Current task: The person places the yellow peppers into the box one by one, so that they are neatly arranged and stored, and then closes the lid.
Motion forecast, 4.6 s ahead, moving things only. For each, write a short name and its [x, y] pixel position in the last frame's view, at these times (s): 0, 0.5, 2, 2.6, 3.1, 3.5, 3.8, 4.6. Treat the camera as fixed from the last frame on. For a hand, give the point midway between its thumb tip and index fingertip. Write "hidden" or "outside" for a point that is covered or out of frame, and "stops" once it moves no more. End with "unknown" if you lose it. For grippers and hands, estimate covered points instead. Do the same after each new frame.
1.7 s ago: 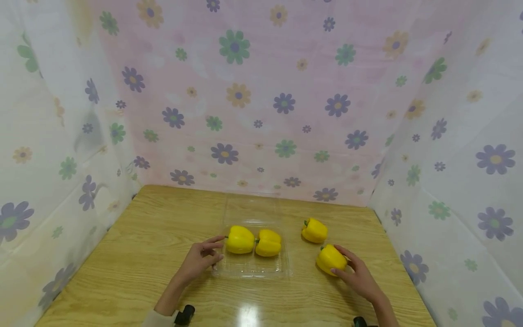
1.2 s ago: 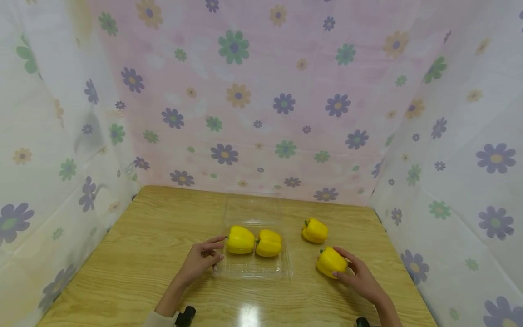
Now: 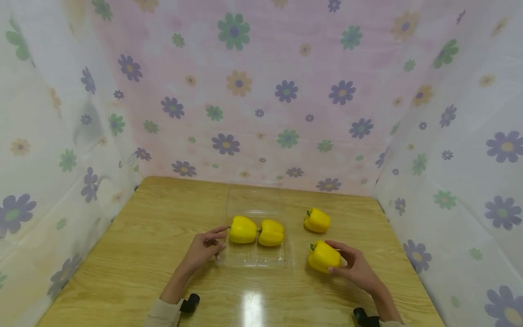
yellow bell pepper: [324, 257] [314, 256] [284, 251] [273, 247] [266, 247] [259, 246] [254, 246] [242, 245]
right hand: [332, 256] [322, 255] [293, 251] [281, 246] [273, 246] [265, 244] [260, 244] [247, 242]

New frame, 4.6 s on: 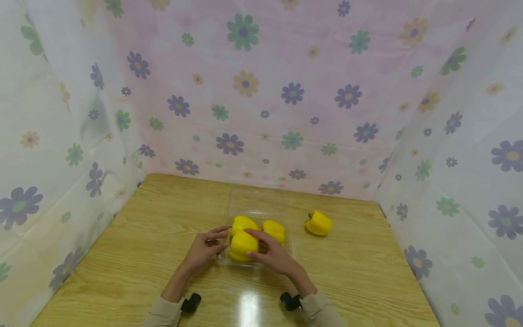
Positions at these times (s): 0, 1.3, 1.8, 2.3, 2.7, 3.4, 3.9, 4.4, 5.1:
right hand: [249, 242] [246, 247] [245, 248] [245, 249] [245, 248] [246, 247] [251, 248] [282, 239] [321, 232]

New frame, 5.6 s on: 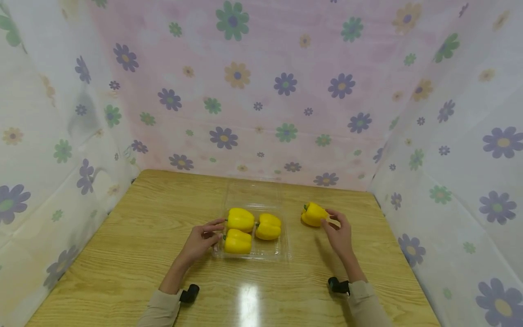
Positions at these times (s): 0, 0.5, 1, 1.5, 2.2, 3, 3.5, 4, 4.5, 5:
yellow bell pepper: [315, 215] [314, 215] [314, 215] [312, 215] [308, 215] [308, 219] [307, 221] stops
right hand: [329, 216] [326, 211] [321, 213] [319, 216] [313, 216] [312, 218] stops

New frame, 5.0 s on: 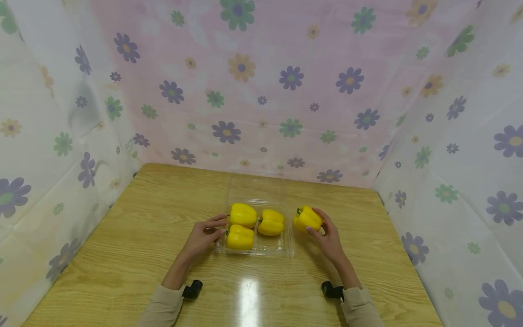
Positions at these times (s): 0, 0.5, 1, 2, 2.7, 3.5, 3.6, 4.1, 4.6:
yellow bell pepper: [308, 220] [305, 220] [296, 226] [276, 234] [272, 235] [269, 238] stops
right hand: [315, 219] [312, 219] [302, 224] [282, 229] [277, 230] [273, 236] stops

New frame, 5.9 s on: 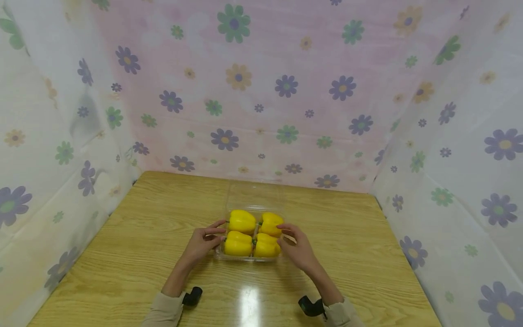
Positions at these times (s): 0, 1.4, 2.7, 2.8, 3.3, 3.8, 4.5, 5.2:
clear plastic clamshell box: [255, 223] [255, 223] [255, 221] [255, 220] [255, 216] stops
right hand: [282, 234] [293, 208] [291, 200] [291, 199] [293, 197] [293, 191] [296, 191] [296, 197]

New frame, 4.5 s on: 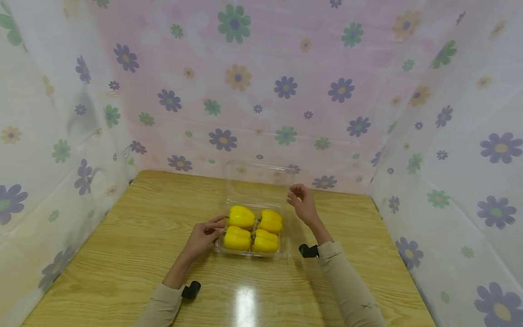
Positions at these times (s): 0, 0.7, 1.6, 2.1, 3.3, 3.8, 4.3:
clear plastic clamshell box: [255, 213] [254, 216] [254, 218] [254, 224] [252, 230] stops
left hand: [229, 230] [229, 231] [228, 232] [224, 220] [221, 225] [221, 227] [221, 235]
right hand: [294, 192] [294, 198] [297, 200] [297, 207] [294, 232] [294, 239] [292, 242]

